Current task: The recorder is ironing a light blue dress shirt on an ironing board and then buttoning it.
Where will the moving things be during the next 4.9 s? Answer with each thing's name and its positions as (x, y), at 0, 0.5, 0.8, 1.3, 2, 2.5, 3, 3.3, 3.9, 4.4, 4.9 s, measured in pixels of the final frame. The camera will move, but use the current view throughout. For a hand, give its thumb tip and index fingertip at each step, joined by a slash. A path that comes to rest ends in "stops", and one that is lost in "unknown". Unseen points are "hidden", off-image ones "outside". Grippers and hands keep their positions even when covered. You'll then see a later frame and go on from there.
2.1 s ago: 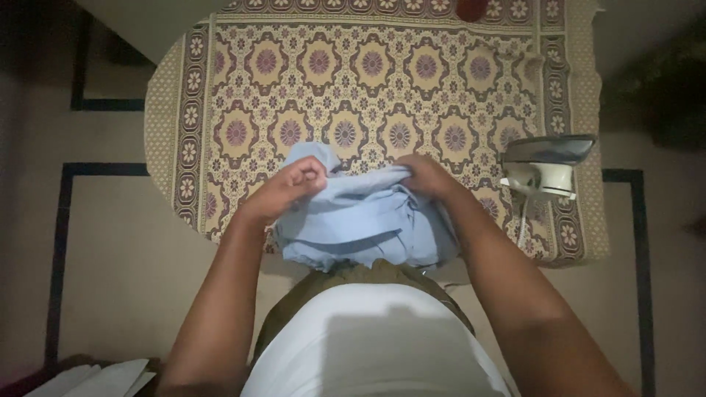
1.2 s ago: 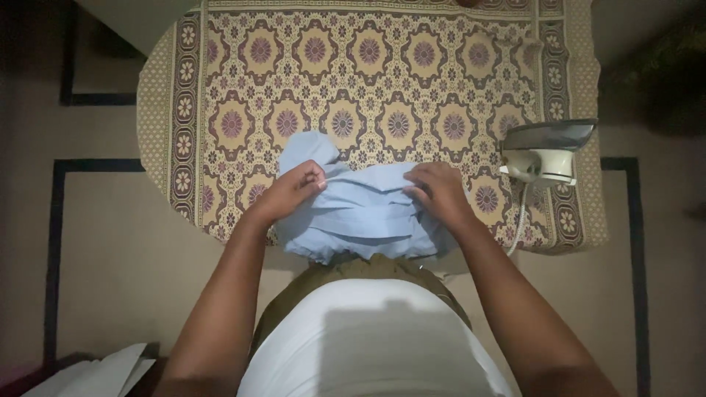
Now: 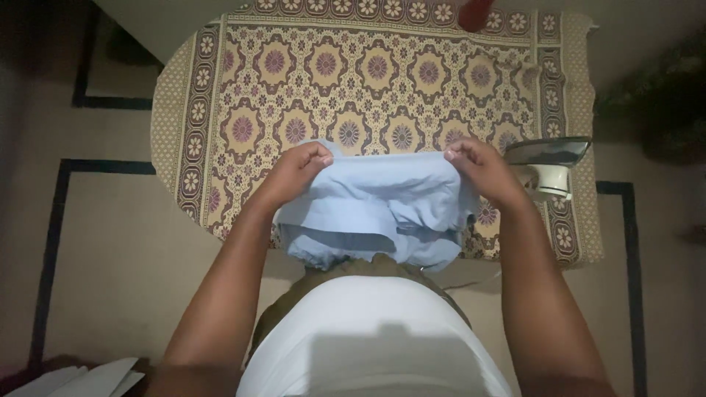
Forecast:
light blue dress shirt: (375, 206) (379, 209) (392, 209) (401, 208) (396, 207) (401, 209) stops
left hand: (329, 160)/(327, 164) (339, 187)/(337, 177) (333, 183)/(332, 182) (340, 163)/(354, 157) (319, 203)/(322, 191) (333, 195)/(335, 186) (334, 180)/(342, 175) (331, 180)/(332, 180) (309, 190)/(307, 186) (313, 183)/(320, 176) (325, 198)/(322, 181)
right hand: (449, 157)/(446, 159) (472, 152)/(468, 156) (520, 157)/(515, 159) (530, 166)/(529, 171) (529, 167)/(533, 168) (529, 168)/(536, 168) (530, 170)/(533, 171) (532, 170)/(536, 171) (525, 168)/(528, 169) (530, 168)/(533, 169) (532, 171)/(535, 173)

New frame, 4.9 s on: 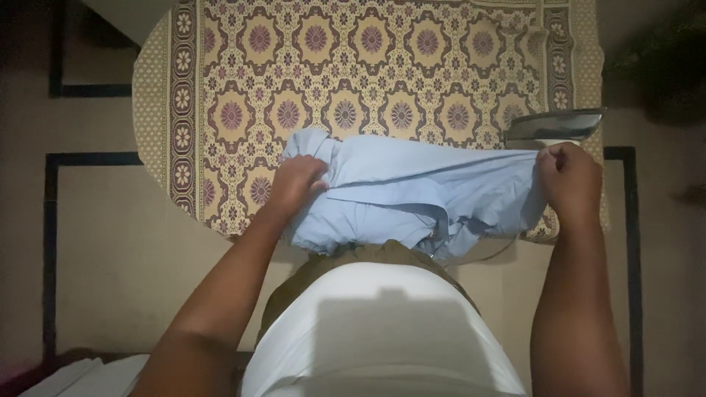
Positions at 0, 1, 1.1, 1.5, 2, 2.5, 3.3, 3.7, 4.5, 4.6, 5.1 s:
left hand: (326, 188)/(322, 171) (275, 135)/(277, 139) (279, 134)/(279, 138) (289, 135)/(299, 149) (288, 153)/(295, 159) (287, 148)/(296, 147) (291, 165)/(298, 156) (291, 155)/(291, 150) (289, 148)/(295, 157) (289, 154)/(295, 163) (293, 153)/(293, 158)
right hand: (544, 153)/(547, 155) (550, 151)/(554, 153) (551, 148)/(556, 149) (548, 144)/(553, 145) (547, 143)/(551, 146) (549, 144)/(553, 145) stops

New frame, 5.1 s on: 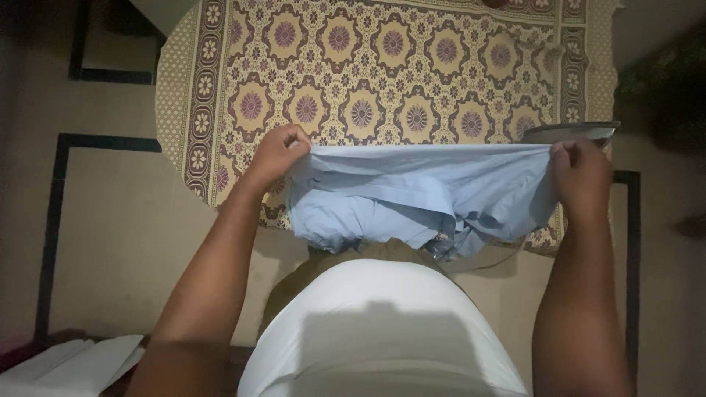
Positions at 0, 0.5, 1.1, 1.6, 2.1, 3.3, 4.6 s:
light blue dress shirt: (417, 193) (417, 194) (415, 186) (415, 190) (406, 185) (389, 191) (384, 192)
left hand: (307, 147)/(307, 151) (313, 149)/(312, 150) (303, 132)/(301, 126) (306, 146)/(307, 143) (279, 119)/(283, 128) (272, 123)/(279, 131) (282, 123)/(286, 130)
right hand: (556, 147)/(560, 149) (555, 146)/(559, 148) (552, 143)/(556, 143) (552, 144)/(555, 142) (540, 149)/(537, 152) (504, 176)/(507, 173) (483, 183)/(490, 179)

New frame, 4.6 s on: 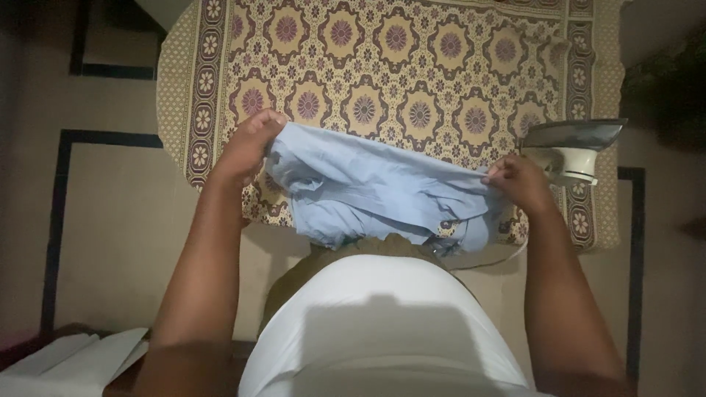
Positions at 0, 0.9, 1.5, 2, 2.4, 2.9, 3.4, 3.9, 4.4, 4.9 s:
light blue dress shirt: (384, 191) (384, 191) (384, 191) (388, 186) (384, 180) (381, 183) (367, 209) (377, 238) (408, 292) (402, 301)
left hand: (281, 122)/(286, 128) (275, 122)/(276, 130) (273, 121)/(273, 129) (264, 141)/(269, 147) (255, 120)/(264, 132) (250, 124)/(255, 133) (238, 143)/(241, 152) (233, 193)/(237, 196) (243, 252)/(243, 257) (241, 257)/(241, 255)
right hand: (484, 182)/(491, 177) (493, 170)/(497, 169) (500, 166)/(501, 165) (512, 141)/(510, 147) (513, 135)/(513, 135) (520, 139)/(522, 140) (527, 183)/(530, 178) (540, 223)/(543, 220) (602, 261)/(603, 256) (585, 266)/(583, 261)

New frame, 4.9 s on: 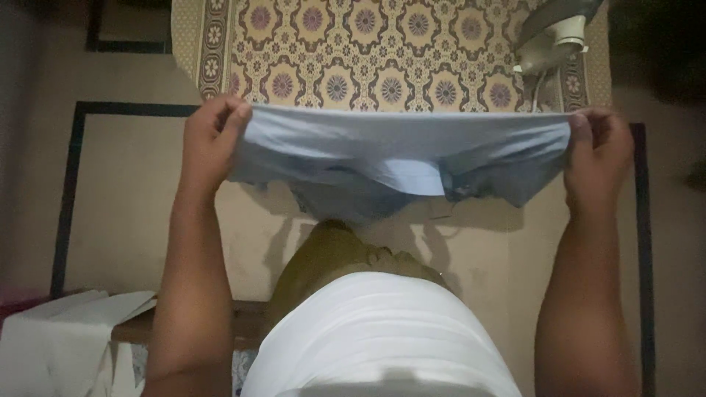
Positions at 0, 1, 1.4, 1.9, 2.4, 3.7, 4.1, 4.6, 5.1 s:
light blue dress shirt: (399, 160) (363, 102) (362, 101) (361, 88) (359, 95) (367, 96) (363, 100) (360, 96) (343, 103)
white clothes iron: (555, 35) (555, 35) (555, 35) (555, 35) (555, 35) (537, 43) (507, 8) (431, 15) (351, 12)
left hand: (243, 104)/(243, 110) (271, 21)/(268, 30) (277, 38)/(270, 38) (334, 65)/(334, 45) (301, 70)/(286, 42) (337, 74)/(328, 51) (332, 80)/(328, 56) (321, 73)/(322, 49) (282, 74)/(278, 49)
right hand: (576, 118)/(575, 117) (489, 37)/(495, 34) (467, 47)/(471, 48) (414, 67)/(425, 41) (437, 64)/(456, 43) (543, 52)/(553, 54) (500, 16)/(518, 11) (440, 49)/(437, 35) (355, 49)/(363, 39)

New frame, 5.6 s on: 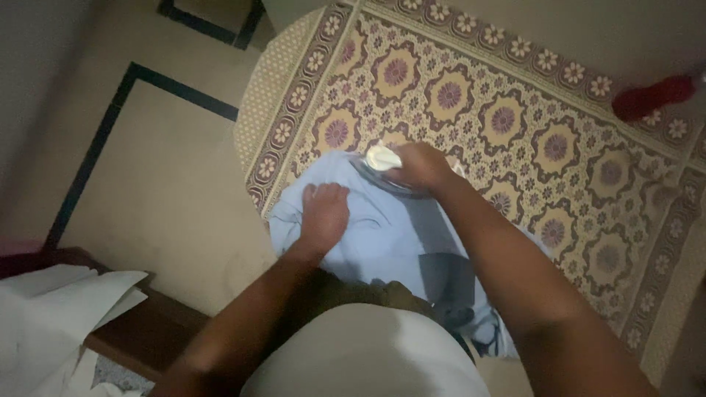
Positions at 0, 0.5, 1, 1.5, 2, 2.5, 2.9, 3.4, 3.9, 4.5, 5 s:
light blue dress shirt: (386, 237) (400, 240) (393, 239) (391, 230) (396, 230) (400, 227) (398, 223) (404, 225) (399, 228) (399, 246) (396, 244)
white clothes iron: (390, 169) (441, 194) (401, 157) (400, 168) (388, 165) (390, 186) (387, 153) (396, 182) (406, 151) (447, 213) (454, 209)
left hand: (342, 204)/(345, 193) (346, 212)/(346, 191) (346, 214)/(350, 211) (339, 208)/(342, 203) (350, 211)/(343, 204) (341, 210)/(337, 208) (346, 208)/(345, 195) (346, 206)/(342, 196) (353, 218)/(346, 209) (356, 207)/(344, 207) (353, 211)/(344, 212)
right hand: (385, 177)/(396, 162) (435, 205)/(443, 192) (395, 166)/(405, 153) (397, 176)/(403, 166) (383, 177)/(392, 163) (389, 197)/(397, 187) (381, 166)/(390, 155) (395, 195)/(400, 182) (395, 157)/(407, 140) (442, 219)/(448, 209) (443, 212)/(451, 203)

